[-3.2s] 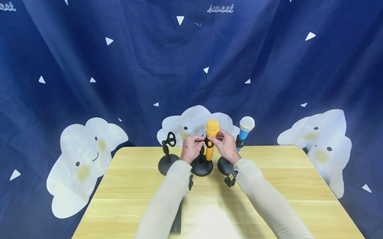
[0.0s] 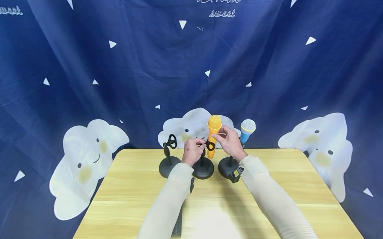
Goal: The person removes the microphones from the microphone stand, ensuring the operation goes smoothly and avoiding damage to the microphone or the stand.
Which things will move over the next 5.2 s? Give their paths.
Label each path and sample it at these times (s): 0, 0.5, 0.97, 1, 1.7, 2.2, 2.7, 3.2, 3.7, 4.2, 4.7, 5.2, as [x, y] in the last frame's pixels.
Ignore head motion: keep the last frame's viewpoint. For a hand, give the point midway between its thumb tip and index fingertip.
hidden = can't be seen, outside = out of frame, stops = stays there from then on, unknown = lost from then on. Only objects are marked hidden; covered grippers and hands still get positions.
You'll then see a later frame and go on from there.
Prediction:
yellow microphone: [213, 135] [213, 134] [213, 132] [213, 132] [214, 130] [214, 128] [215, 127] stops
right hand: [212, 133] [213, 131] [213, 129] [213, 129] [213, 126] [214, 124] [214, 122] stops

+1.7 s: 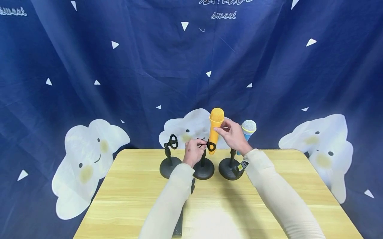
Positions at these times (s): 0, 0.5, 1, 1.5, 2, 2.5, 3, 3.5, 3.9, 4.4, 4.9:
right hand: [214, 126] [215, 124] [215, 123] [215, 122] [216, 121] stops

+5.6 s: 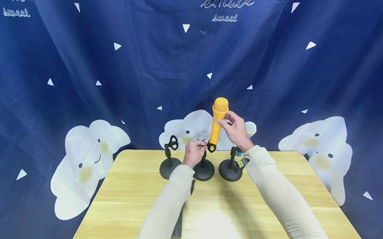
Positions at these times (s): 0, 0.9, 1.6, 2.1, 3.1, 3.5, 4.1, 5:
yellow microphone: [217, 122] [217, 121] [220, 119] [223, 118] [223, 120] [223, 126] [221, 132] [217, 143]
right hand: [217, 117] [217, 116] [221, 114] [224, 112] [224, 114] [223, 119] [221, 126] [218, 138]

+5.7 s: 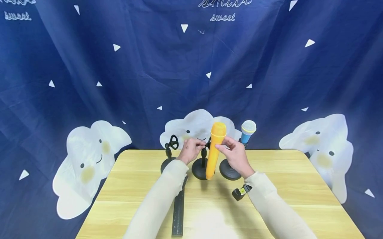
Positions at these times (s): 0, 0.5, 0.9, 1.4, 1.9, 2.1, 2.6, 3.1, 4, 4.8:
yellow microphone: [215, 150] [214, 157] [213, 163] [212, 168] [210, 172] [210, 172] [209, 174] [209, 177] [208, 185] [207, 187]
right hand: [215, 144] [215, 150] [214, 154] [212, 158] [211, 161] [210, 162] [210, 163] [209, 165] [207, 171] [207, 174]

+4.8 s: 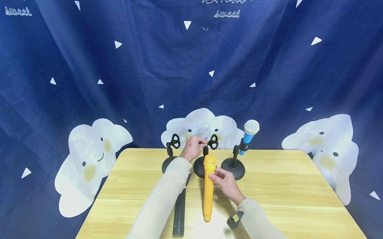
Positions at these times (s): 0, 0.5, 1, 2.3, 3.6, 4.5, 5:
yellow microphone: [209, 187] [208, 189] [208, 191] [207, 199] [207, 202] stops
right hand: [209, 174] [208, 175] [209, 176] [205, 184] [205, 188] stops

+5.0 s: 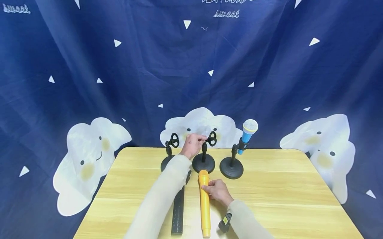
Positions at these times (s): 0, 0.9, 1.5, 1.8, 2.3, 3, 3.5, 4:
left hand: [205, 139] [203, 143] [203, 148] [206, 152] [209, 153] [213, 153] [216, 154] [219, 152]
right hand: [202, 190] [204, 189] [211, 184] [216, 180] [223, 174] [228, 167] [234, 161] [239, 154]

